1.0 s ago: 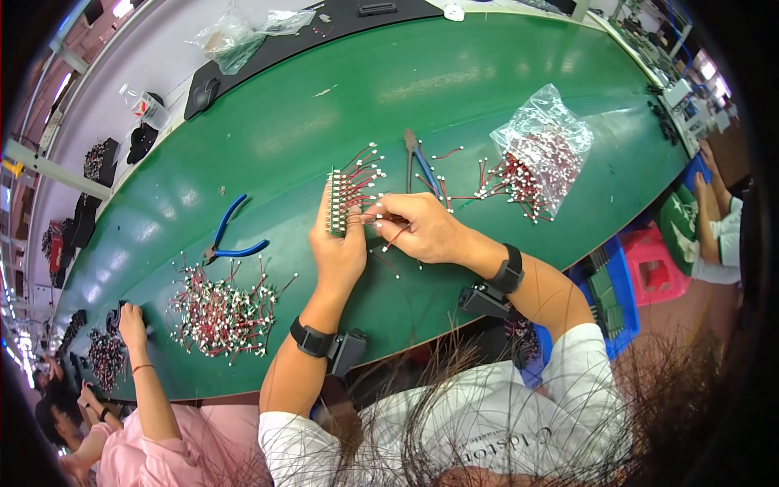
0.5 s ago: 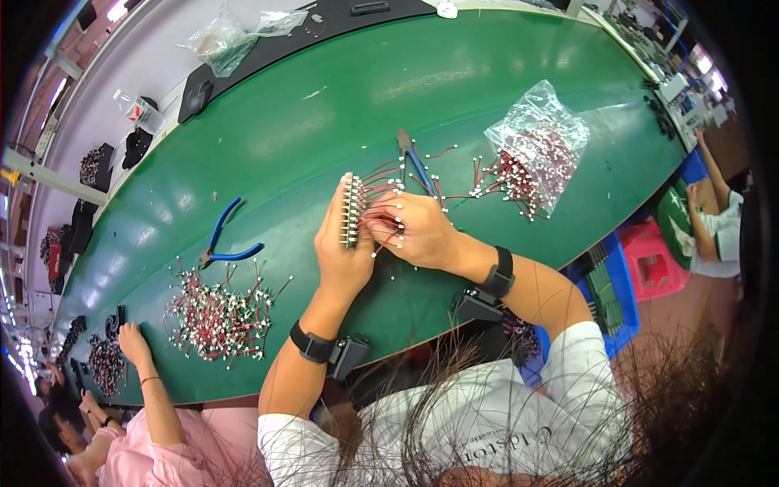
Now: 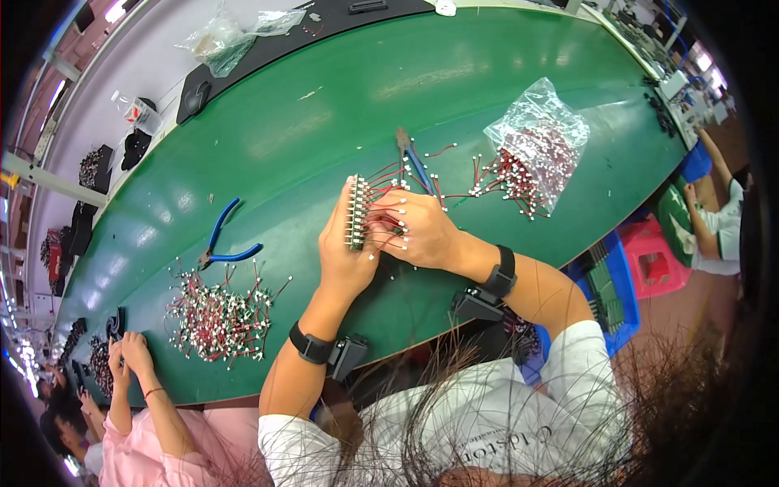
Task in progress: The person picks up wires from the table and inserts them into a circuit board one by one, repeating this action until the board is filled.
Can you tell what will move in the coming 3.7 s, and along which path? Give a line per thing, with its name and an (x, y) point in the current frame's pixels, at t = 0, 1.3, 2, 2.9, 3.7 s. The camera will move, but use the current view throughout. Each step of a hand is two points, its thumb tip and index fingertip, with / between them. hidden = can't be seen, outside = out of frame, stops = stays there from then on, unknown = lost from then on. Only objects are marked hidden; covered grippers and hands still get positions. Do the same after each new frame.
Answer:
green circuit board with white sockets and red wires: (357, 213) (359, 214) (359, 211) (316, 201) (309, 199)
left hand: (379, 224)/(352, 181) (387, 229)/(352, 180) (373, 228)/(354, 180) (337, 206)/(313, 176) (328, 204)/(304, 177)
right hand: (374, 238)/(370, 214) (373, 247)/(376, 221) (376, 229)/(373, 216) (383, 215)/(377, 203) (381, 215)/(362, 203)

